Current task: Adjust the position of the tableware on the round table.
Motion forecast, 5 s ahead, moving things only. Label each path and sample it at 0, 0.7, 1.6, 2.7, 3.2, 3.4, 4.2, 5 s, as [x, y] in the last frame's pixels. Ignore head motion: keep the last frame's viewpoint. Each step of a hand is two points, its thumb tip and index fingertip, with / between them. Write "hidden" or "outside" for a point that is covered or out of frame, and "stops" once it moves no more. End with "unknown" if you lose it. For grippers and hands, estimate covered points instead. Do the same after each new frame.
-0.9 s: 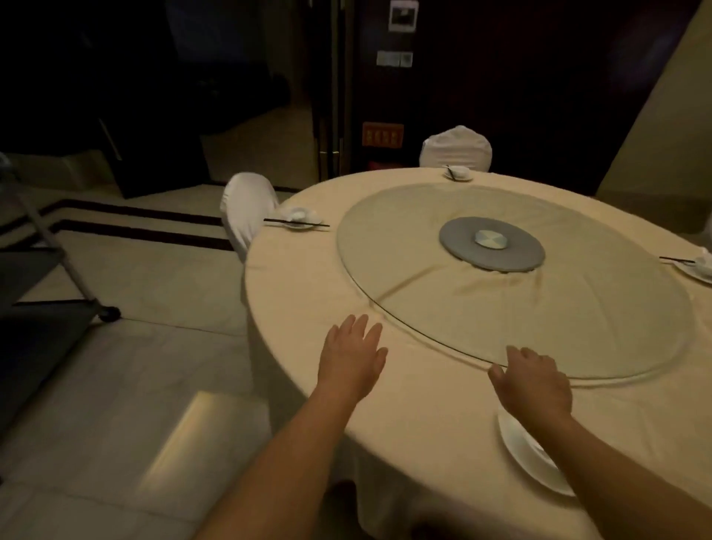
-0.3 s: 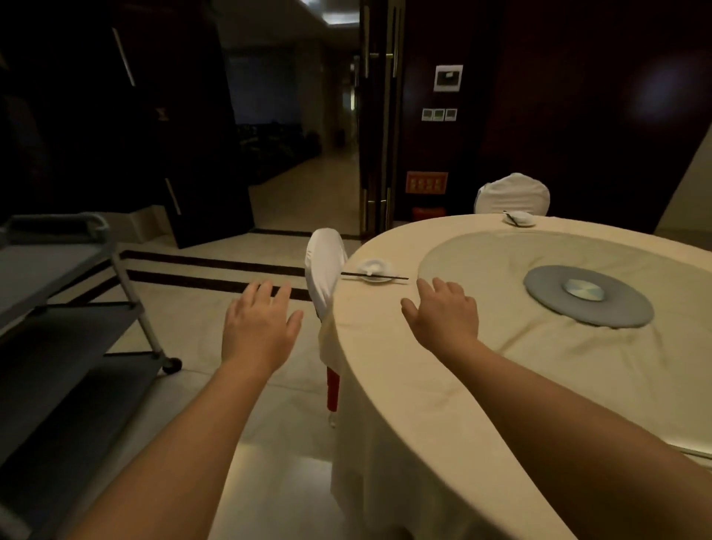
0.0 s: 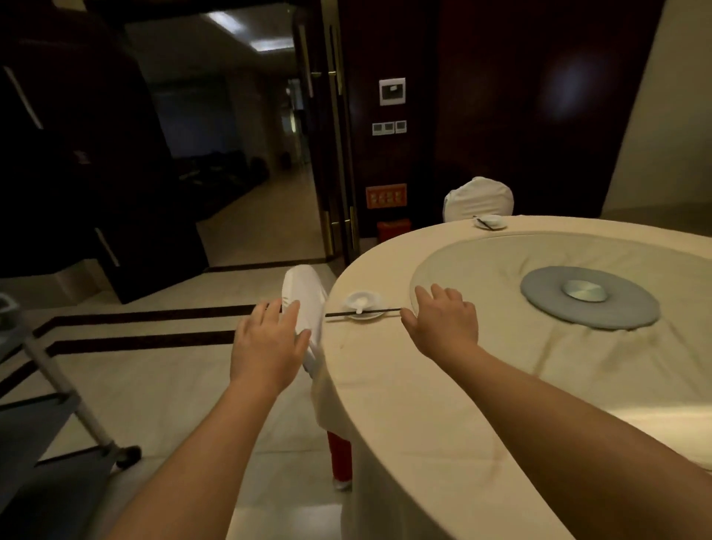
left hand: [307, 329]/[291, 299] [283, 261]/[285, 247] [364, 275]/[372, 269] [356, 290]/[362, 289] stops
right hand: [406, 306]/[420, 295] [341, 273]/[357, 272] [388, 300]/[410, 309] [351, 311]/[355, 315] [356, 314]/[360, 315] [354, 316]/[358, 316] [355, 313]/[351, 316] [337, 311]/[331, 309]

